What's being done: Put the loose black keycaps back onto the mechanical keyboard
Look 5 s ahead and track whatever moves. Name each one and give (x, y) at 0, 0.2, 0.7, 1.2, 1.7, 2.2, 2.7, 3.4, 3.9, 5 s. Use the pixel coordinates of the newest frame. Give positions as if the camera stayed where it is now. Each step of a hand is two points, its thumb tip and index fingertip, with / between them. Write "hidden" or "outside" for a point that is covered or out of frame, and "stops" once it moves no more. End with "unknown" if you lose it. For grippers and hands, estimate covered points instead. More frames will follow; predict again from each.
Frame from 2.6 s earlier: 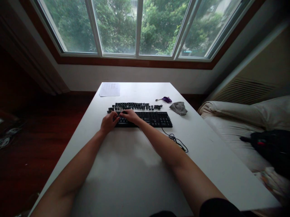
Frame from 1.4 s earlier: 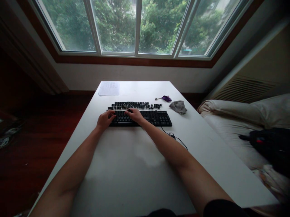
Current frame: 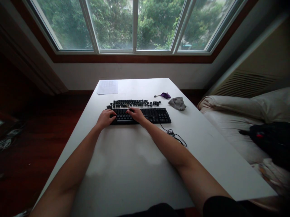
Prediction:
wire keycap puller with black handle: (131, 109) (131, 110) (130, 110) (130, 111) (129, 114) (121, 129) (118, 134) (119, 133) stops
left hand: (116, 116)/(117, 116) (116, 115)/(116, 115) (115, 115)/(114, 110) (111, 113)/(114, 112) (114, 115)/(117, 114) (113, 116)/(118, 113) (105, 110)/(107, 109) (111, 110)/(115, 109) (113, 109)/(114, 109) (115, 114)/(116, 111)
right hand: (127, 111)/(127, 113) (127, 111)/(126, 113) (127, 112)/(126, 113) (127, 112)/(127, 114) (127, 114)/(127, 115) (120, 131)/(121, 131) (119, 136)/(119, 135) (119, 135)/(119, 135) (120, 135)/(119, 135) (118, 135)/(118, 132)

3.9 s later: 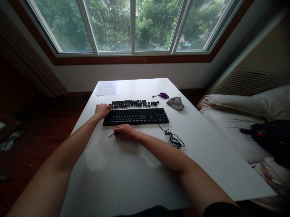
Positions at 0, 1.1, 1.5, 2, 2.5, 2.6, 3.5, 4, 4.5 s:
left hand: (110, 109)/(111, 110) (112, 114)/(113, 112) (112, 114)/(113, 114) (111, 115)/(113, 112) (110, 117)/(112, 116) (110, 117)/(112, 116) (110, 118)/(112, 117) (111, 120)/(113, 117) (112, 124)/(114, 117)

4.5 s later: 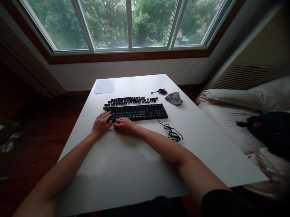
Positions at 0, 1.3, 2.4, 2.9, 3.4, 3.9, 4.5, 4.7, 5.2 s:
black keycap: (106, 105) (106, 105) (106, 105) (105, 106) (105, 108) (104, 111) stops
left hand: (112, 121)/(113, 114) (110, 121)/(113, 115) (102, 110)/(102, 106) (105, 109)/(105, 107) (105, 110)/(106, 108) (106, 112)/(108, 110) stops
right hand: (115, 130)/(116, 128) (122, 121)/(121, 116) (123, 120)/(122, 115) stops

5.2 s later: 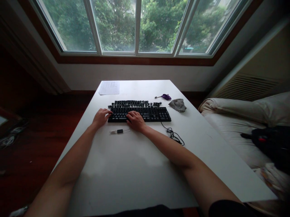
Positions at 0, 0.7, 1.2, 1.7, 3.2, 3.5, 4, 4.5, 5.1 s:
wire keycap puller with black handle: (120, 131) (120, 131) (120, 131) (119, 132) (170, 107) stops
black keycap: hidden hidden hidden hidden (109, 105) (111, 107) (109, 110) (110, 112) (111, 114)
left hand: (111, 114)/(113, 114) (109, 113)/(111, 113) (110, 113)/(110, 112) (110, 112)/(110, 111) (109, 107)/(109, 105) (110, 109)/(111, 107) (111, 110)/(111, 112) (111, 113)/(112, 113) (111, 115)/(111, 114)
right hand: (127, 121)/(126, 117) (112, 120)/(110, 112) (112, 120)/(111, 114) (120, 134)/(122, 130) (172, 108)/(173, 108) (173, 105)/(172, 105) (132, 111)/(132, 112) (113, 115)/(114, 112) (113, 116)/(114, 113)

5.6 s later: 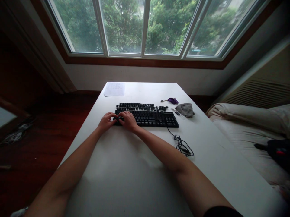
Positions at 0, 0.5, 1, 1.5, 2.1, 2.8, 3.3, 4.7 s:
left hand: (116, 120)/(118, 117) (116, 120)/(117, 117) (115, 113)/(115, 112) (115, 114)/(116, 113) (115, 113)/(114, 114) (115, 114)/(114, 115) (112, 110)/(112, 110) (121, 114)/(122, 114)
right hand: (120, 120)/(119, 116) (119, 120)/(119, 117) (117, 113)/(117, 113) (118, 114)/(117, 114) (117, 114)/(117, 114) (120, 108)/(119, 108) (128, 116)/(128, 116) (137, 126)/(135, 122)

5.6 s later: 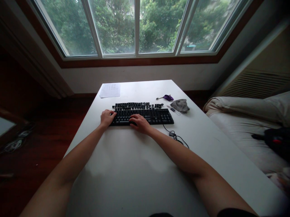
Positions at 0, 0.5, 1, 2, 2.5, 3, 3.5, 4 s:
black keycap: (114, 107) (114, 107) (114, 107) (115, 107) (117, 111) (118, 112) stops
left hand: (115, 113)/(114, 114) (115, 114)/(113, 112) (114, 113)/(114, 112) (115, 109)/(116, 108) (117, 114)/(119, 113) (119, 113)/(120, 111) (119, 116)/(120, 115) (119, 116)/(121, 114)

